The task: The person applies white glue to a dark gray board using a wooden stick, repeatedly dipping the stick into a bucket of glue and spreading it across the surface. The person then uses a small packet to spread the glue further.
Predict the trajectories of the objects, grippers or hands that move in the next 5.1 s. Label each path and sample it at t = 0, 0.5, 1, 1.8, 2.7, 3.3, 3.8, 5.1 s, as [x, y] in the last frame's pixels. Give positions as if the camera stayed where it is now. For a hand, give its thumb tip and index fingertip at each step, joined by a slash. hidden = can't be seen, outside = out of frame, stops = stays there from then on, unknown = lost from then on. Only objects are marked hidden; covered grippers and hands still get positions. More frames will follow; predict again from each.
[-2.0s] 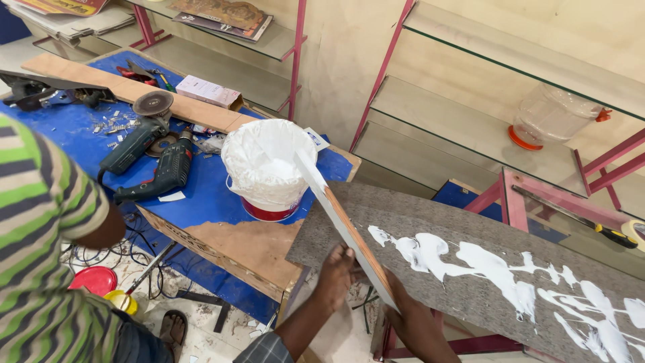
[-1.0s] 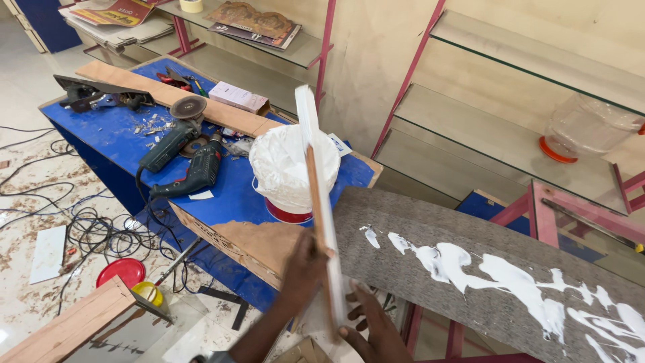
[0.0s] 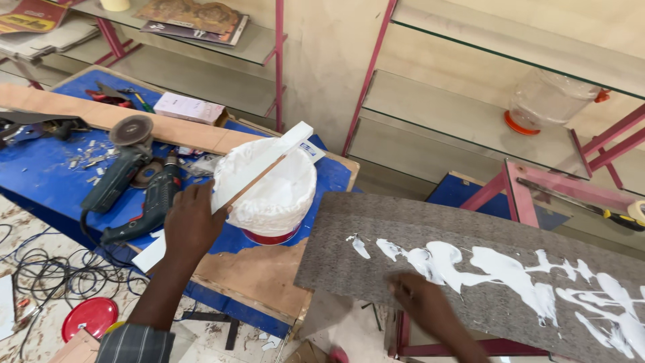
small white spreader card with blue logo: [310, 150] [310, 150] [313, 136] [389, 241] outside outside outside outside
left hand: [228, 209]/[211, 182] [327, 240]/[323, 218] [321, 263]/[318, 252] [360, 256]/[358, 258] outside outside outside outside
right hand: [389, 290]/[388, 280] [323, 152]/[325, 152] [320, 142]/[320, 145] [380, 263]/[381, 253] outside outside outside outside

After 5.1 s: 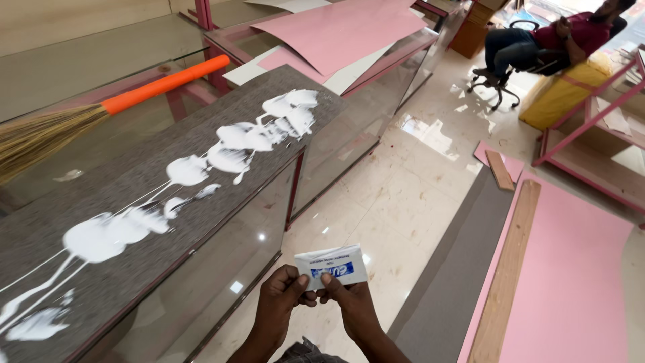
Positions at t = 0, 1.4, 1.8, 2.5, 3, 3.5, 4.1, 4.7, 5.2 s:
small white spreader card with blue logo: [331, 268] [414, 90] [431, 67] [421, 77] [406, 87] [403, 82] [405, 87] [401, 83] [397, 96]
left hand: [303, 275]/[307, 281] [400, 92]/[398, 94] [425, 80]/[418, 81] [410, 77]/[410, 84] [401, 94]/[401, 97] [409, 98]/[403, 95] [408, 98]/[400, 95] [408, 99]/[399, 93] [398, 105]/[389, 103]
right hand: [326, 275]/[321, 276] [412, 94]/[409, 98] [433, 70]/[426, 73] [422, 80]/[415, 83] [408, 90]/[402, 95] [409, 90]/[407, 87] [407, 82]/[411, 80] [402, 90]/[409, 86] [406, 79]/[409, 76]

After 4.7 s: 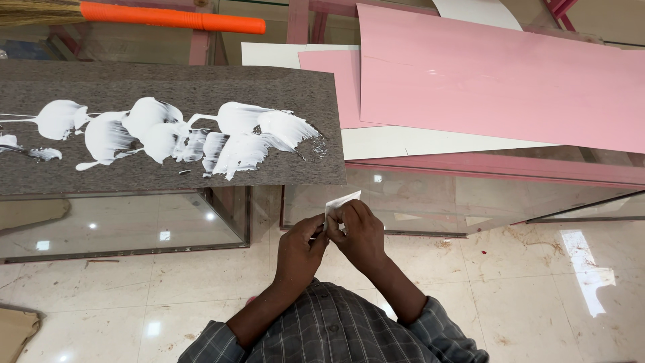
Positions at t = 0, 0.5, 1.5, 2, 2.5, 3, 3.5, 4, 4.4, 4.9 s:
small white spreader card with blue logo: [340, 206] [335, 216] [337, 212] [336, 210] [340, 228] [335, 223] [341, 224] [338, 224] [333, 228] [327, 234]
left hand: [328, 234]/[327, 215] [315, 229]/[316, 215] [325, 235]/[328, 228] [326, 238]/[329, 228] [319, 234]/[324, 222] [317, 228]/[321, 216] [322, 229]/[325, 216] [316, 226]/[320, 214] stops
right hand: [330, 216]/[339, 219] [366, 205]/[370, 206] [339, 215]/[345, 214] [330, 219]/[340, 219] [362, 206]/[367, 211] [345, 224]/[356, 224] [355, 215]/[358, 208] [402, 208]/[408, 207] [334, 217]/[328, 205] [333, 215]/[332, 212]

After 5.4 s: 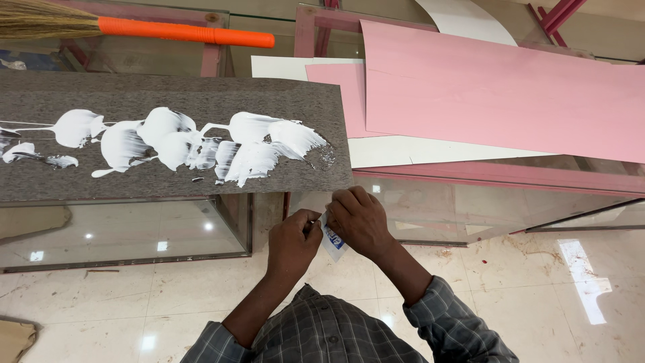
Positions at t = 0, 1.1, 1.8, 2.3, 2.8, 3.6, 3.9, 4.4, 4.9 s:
small white spreader card with blue logo: [333, 237] [325, 222] [324, 225] [324, 221] [271, 210] [132, 239] [19, 303] outside outside
left hand: [318, 224]/[318, 217] [305, 222]/[304, 217] [309, 224]/[307, 218] [301, 221]/[302, 216] [239, 217]/[240, 211] [90, 269]/[94, 259] outside outside outside
right hand: [330, 215]/[331, 205] [336, 198]/[341, 200] [327, 202]/[335, 201] [346, 188]/[345, 196] [363, 194]/[352, 200] [270, 238]/[278, 254] [188, 271]/[191, 278] outside [75, 312]/[80, 304]

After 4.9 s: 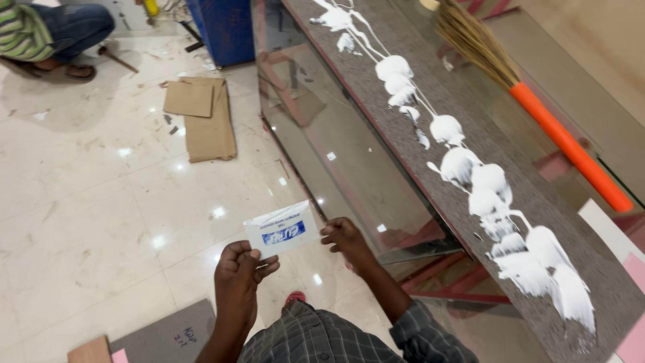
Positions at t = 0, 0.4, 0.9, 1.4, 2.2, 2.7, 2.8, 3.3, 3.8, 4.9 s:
small white spreader card with blue logo: [282, 231] [360, 234] [472, 285] [520, 327] [522, 329] [517, 311] [519, 313] outside outside [633, 271]
long dark gray laminate board: [448, 141] [448, 141] [448, 141] [448, 141] [448, 141] [448, 141] [448, 141] [448, 141] [615, 223] outside
left hand: [254, 250]/[255, 245] [340, 252]/[336, 241] [452, 296]/[458, 295] [502, 336]/[502, 328] [501, 339]/[500, 331] [502, 325]/[502, 321] [506, 329]/[506, 324] [486, 328]/[478, 325] outside/[561, 332] outside/[614, 345]
right hand: [329, 229]/[329, 225] [387, 255]/[406, 227] [489, 313]/[524, 288] [567, 344]/[582, 324] [578, 343]/[580, 329] [548, 358]/[561, 352] [541, 354]/[548, 344] outside outside [644, 256]/[641, 255]

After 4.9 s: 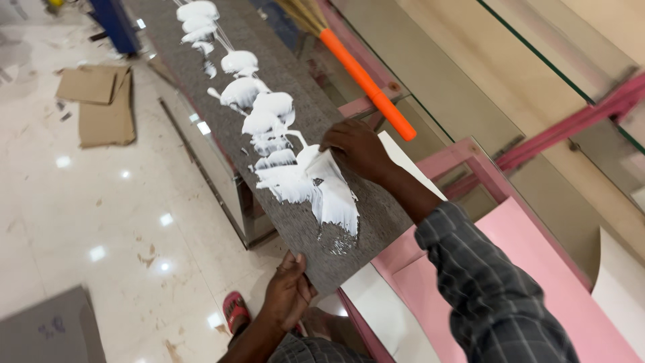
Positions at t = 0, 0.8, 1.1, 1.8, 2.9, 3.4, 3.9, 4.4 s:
small white spreader card with blue logo: [321, 163] [322, 156] [312, 147] [306, 121] [350, 131] [263, 124] [370, 129] [299, 129]
long dark gray laminate board: [264, 116] [262, 113] [256, 112] [256, 113] [241, 120] stops
left hand: [302, 250]/[313, 235] [312, 283]/[316, 270] [322, 290]/[318, 259] [338, 271]/[338, 248] [317, 265]/[327, 255] [317, 271]/[327, 266] [320, 272]/[329, 260] [324, 271]/[332, 259]
right hand: [331, 150]/[325, 147] [332, 147]/[326, 143] [338, 154]/[325, 151] [322, 119]/[314, 116] [363, 125]/[353, 124] [275, 119]/[264, 122] [386, 122]/[375, 121] [307, 127]/[300, 130]

